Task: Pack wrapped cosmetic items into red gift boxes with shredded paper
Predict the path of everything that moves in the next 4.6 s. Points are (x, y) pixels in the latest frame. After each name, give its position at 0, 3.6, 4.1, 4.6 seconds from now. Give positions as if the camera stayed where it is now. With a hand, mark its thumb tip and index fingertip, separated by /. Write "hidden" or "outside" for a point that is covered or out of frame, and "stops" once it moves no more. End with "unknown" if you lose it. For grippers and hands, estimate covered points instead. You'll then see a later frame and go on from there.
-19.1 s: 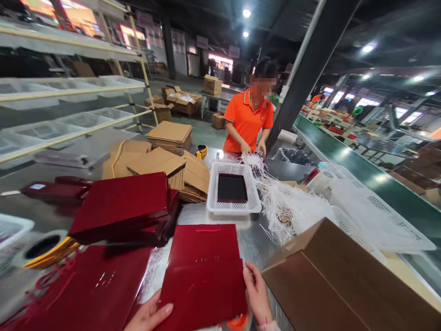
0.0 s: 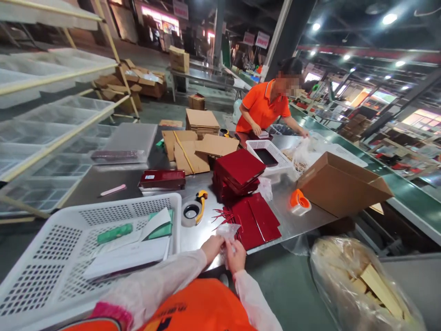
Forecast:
clear plastic pouch: (228, 234) (200, 250) (205, 250) (200, 246)
small pink cosmetic item: hidden (123, 258) (195, 243) (199, 240)
left hand: (223, 248)/(227, 244) (119, 262)/(119, 253) (200, 263)/(205, 254) unknown
right hand: (228, 241)/(226, 241) (206, 244)/(210, 244) (209, 256)/(206, 256) (201, 260)/(203, 259)

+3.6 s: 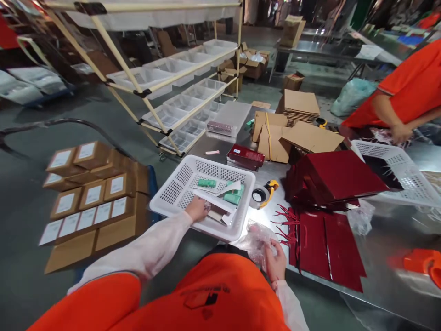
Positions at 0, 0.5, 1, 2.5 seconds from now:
clear plastic pouch: (258, 242) (261, 244) (258, 237) (258, 232)
small pink cosmetic item: (207, 208) (254, 231) (258, 231) (260, 226)
left hand: (205, 210)/(205, 203) (254, 252)/(259, 247) unknown
right hand: (266, 241)/(267, 242) (264, 254)/(260, 250) (256, 251)/(256, 250) (267, 244)/(265, 237)

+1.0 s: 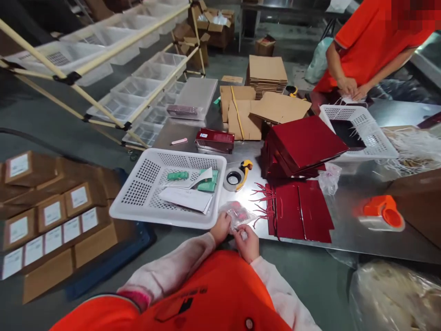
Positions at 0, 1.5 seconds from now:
right hand: (235, 230)/(236, 228) (248, 220)/(246, 214)

